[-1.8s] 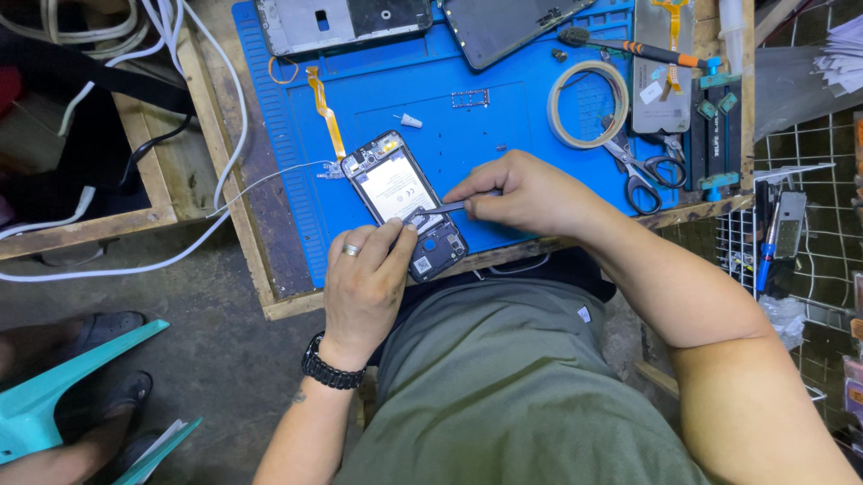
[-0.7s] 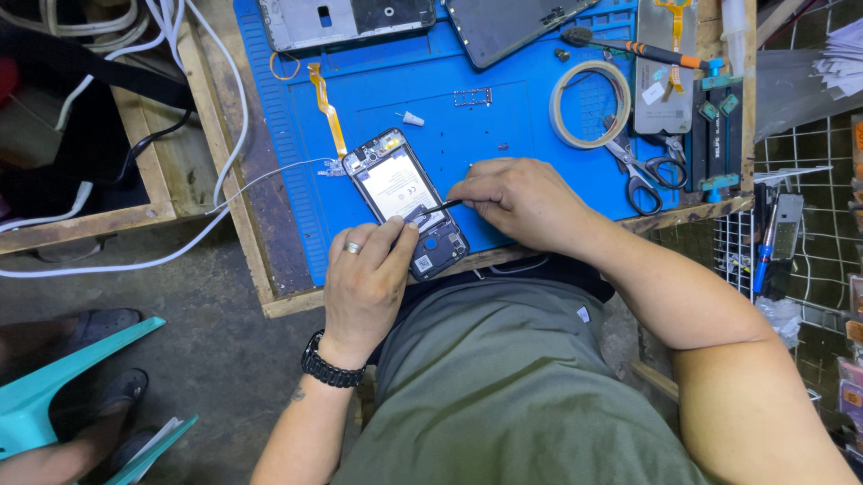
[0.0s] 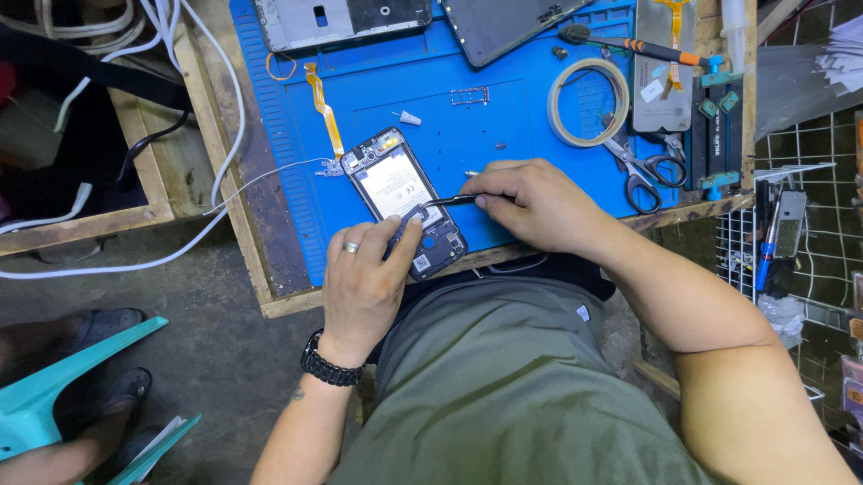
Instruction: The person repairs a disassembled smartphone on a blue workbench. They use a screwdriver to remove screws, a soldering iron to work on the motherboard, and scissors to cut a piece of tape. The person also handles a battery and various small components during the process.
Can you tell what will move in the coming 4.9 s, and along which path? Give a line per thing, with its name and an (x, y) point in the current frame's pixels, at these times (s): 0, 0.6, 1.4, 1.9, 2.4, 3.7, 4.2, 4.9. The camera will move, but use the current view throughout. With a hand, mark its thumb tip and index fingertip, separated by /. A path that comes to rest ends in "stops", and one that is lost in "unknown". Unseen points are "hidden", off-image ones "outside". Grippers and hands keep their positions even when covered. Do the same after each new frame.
black tweezers: (458, 199) (459, 199) (450, 218) (448, 217) (449, 220) (450, 219) (451, 221) (526, 236)
small black circuit board: (413, 217) (416, 216) (411, 217) (410, 217) (411, 216) hidden (416, 223) (394, 243)
right hand: (480, 205)/(463, 194) (479, 202)/(464, 190) (484, 230)/(463, 209) (482, 234)/(461, 208) (480, 237)/(460, 213) (485, 226)/(464, 206) (488, 228)/(466, 209) (525, 285)/(516, 228)

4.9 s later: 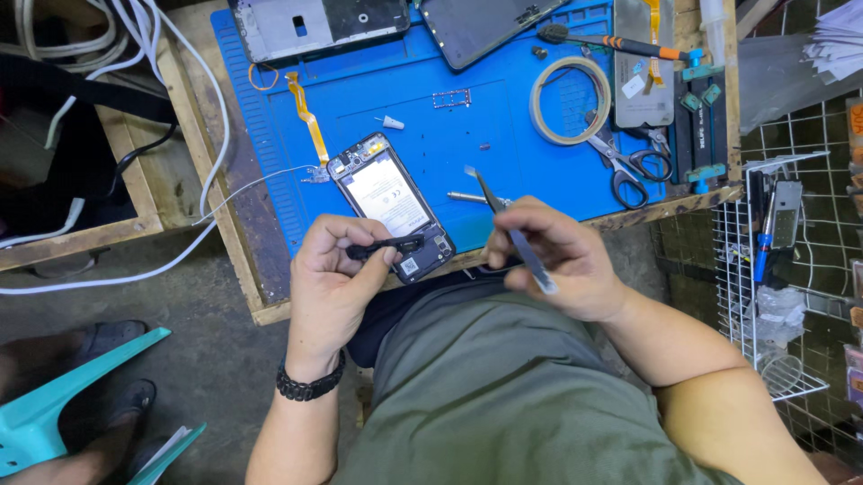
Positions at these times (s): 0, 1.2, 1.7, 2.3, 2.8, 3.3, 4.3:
black tweezers: (515, 236) (492, 265) (490, 249) (492, 243) (492, 247) (490, 249) (496, 283)
small black circuit board: (386, 247) (397, 247) (400, 250) (399, 254) stops
left hand: (389, 249)/(370, 231) (402, 258)/(389, 227) (402, 258)/(393, 228) (400, 259)/(391, 232) (399, 264)/(388, 237) (400, 267)/(388, 240) (403, 267)/(408, 257)
right hand: (516, 285)/(505, 228) (475, 274)/(468, 252) (477, 262)/(475, 239) (479, 260)/(479, 235) (479, 262)/(478, 237) (481, 265)/(481, 240) (477, 283)/(477, 266)

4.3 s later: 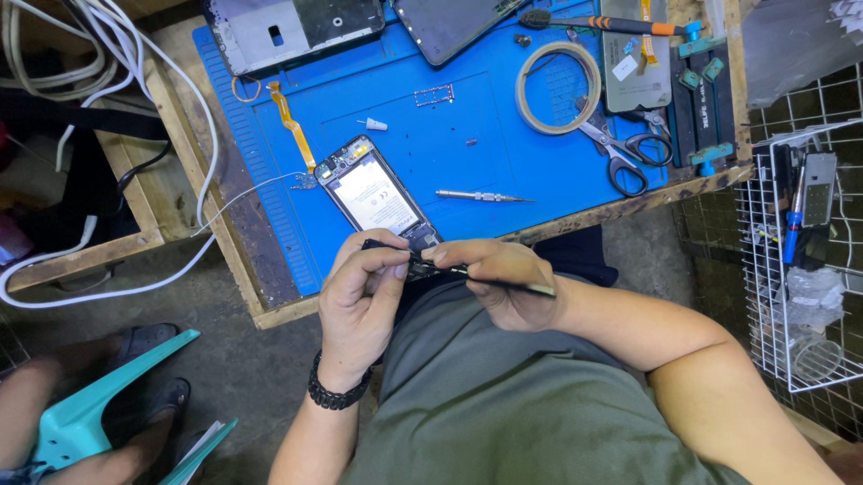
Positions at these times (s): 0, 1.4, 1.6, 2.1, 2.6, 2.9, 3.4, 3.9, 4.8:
black tweezers: (492, 279) (487, 242) (488, 250) (507, 286) (465, 318) (469, 307) (484, 316) (547, 171) (544, 169)
small black circuit board: (402, 256) (403, 253) (401, 253) (397, 256) (407, 258) (423, 263) (424, 258) (397, 243) (329, 226)
tiny square metal component: hidden hidden hidden hidden hidden hidden (437, 280) (505, 179) (513, 167)
left hand: (402, 266)/(405, 257) (404, 264)/(414, 266) (401, 264)/(411, 269) (397, 263)/(407, 270) (406, 267)/(417, 271) (405, 264)/(418, 262) (404, 260)/(411, 248) (383, 246)/(383, 228) (333, 232)/(310, 211)
right hand: (474, 280)/(471, 263) (478, 258)/(475, 233) (475, 267)/(472, 243) (490, 292)/(476, 276) (439, 282)/(431, 271) (436, 274)/(437, 269) (439, 285)/(446, 278) (516, 190)/(517, 182) (524, 164)/(526, 149)

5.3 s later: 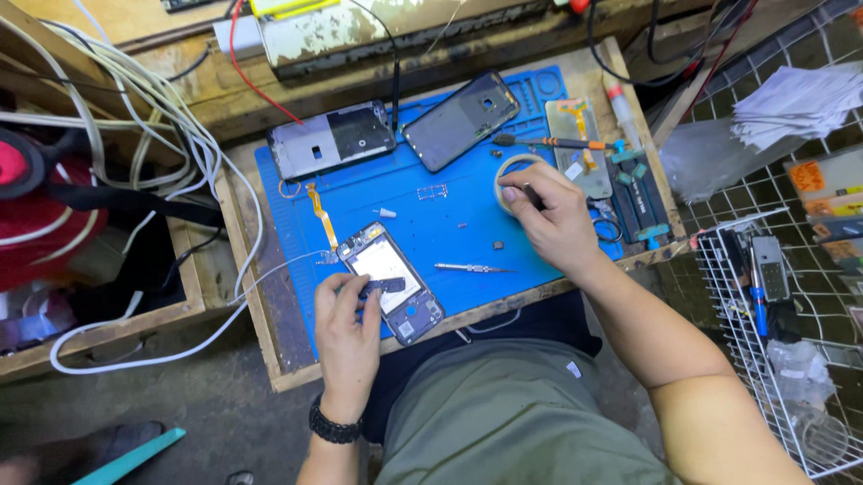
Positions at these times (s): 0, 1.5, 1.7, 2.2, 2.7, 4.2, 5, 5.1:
black tweezers: (534, 198) (541, 244) stops
roll of white tape: (522, 183) (519, 182) (497, 212) (457, 295) (468, 305) stops
left hand: (376, 295)/(366, 280) (355, 304)/(346, 291) (402, 306)/(387, 276) (423, 303)/(430, 286) (437, 323)/(434, 296) (439, 319)/(444, 301) (440, 337)/(440, 308) (428, 326)/(428, 299)
right hand: (507, 193)/(504, 185) (519, 216)/(518, 206) (516, 246)/(508, 232) (497, 305)/(470, 288) (486, 317)/(461, 301) (511, 301)/(490, 288) (503, 293)/(484, 272) (508, 297)/(482, 287)

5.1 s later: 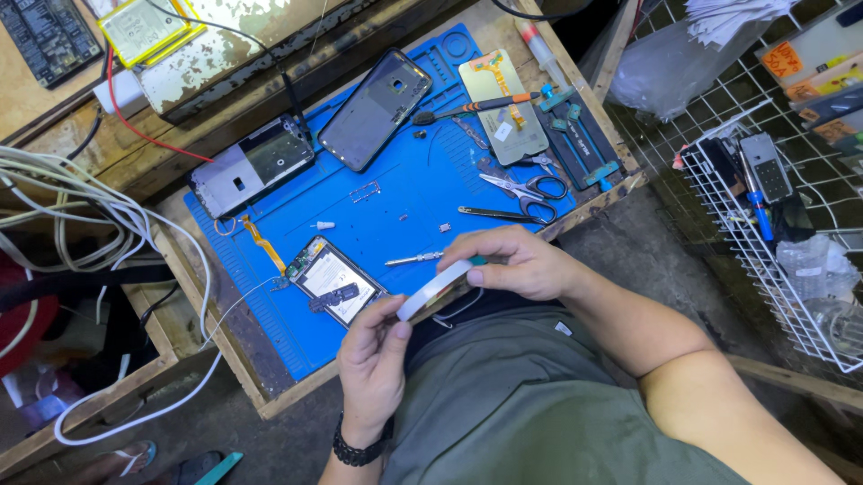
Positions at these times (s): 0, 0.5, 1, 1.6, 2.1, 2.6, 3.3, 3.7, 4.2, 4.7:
roll of white tape: (436, 291) (438, 303) (443, 303) (443, 307) (417, 275) (413, 280) (463, 305) (471, 362) (471, 354) (479, 361)
left hand: (406, 321)/(400, 295) (418, 313)/(419, 295) (433, 327)/(426, 300) (430, 325)/(428, 307) (454, 309)/(438, 305) (457, 309)/(442, 304) (472, 332)/(467, 326) (473, 357)/(458, 356) (469, 340)/(461, 322) (463, 336)/(463, 334)
right hand: (472, 277)/(445, 272) (469, 301)/(439, 298) (469, 300)/(446, 298) (470, 305)/(448, 305) (460, 298)/(454, 282) (460, 296)/(457, 291) (469, 320)/(479, 310) (465, 338)/(468, 334) (539, 217)/(540, 203) (550, 201)/(536, 173)

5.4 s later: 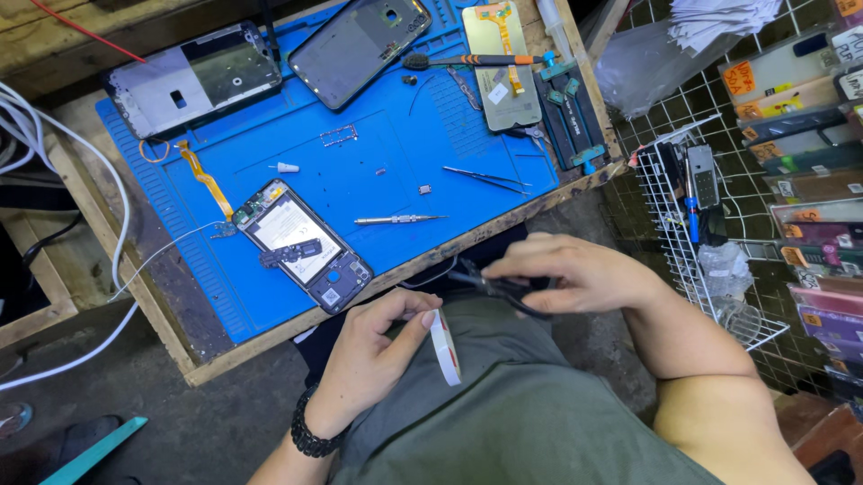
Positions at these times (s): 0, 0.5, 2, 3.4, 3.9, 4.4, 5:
roll of white tape: (444, 346) (439, 343) (442, 351) (450, 369) (450, 377) (454, 407) (250, 323)
black-handled scissors: (502, 288) (494, 221) (517, 314) (497, 323) (496, 323) (519, 311) (506, 174)
flat dark grey phone part: (467, 268) (483, 189) (472, 213) stops
left hand: (430, 316)/(433, 310) (423, 317)/(422, 314) (427, 322)/(426, 322) (433, 333)/(442, 325) (435, 332)/(444, 331) (462, 400)/(454, 336) (265, 317)/(200, 297)
right hand: (527, 308)/(491, 272) (505, 245)/(486, 200) (530, 328)/(492, 308) (525, 339)/(476, 316) (520, 337)/(478, 324) (545, 331)/(501, 308) (511, 195)/(507, 166)

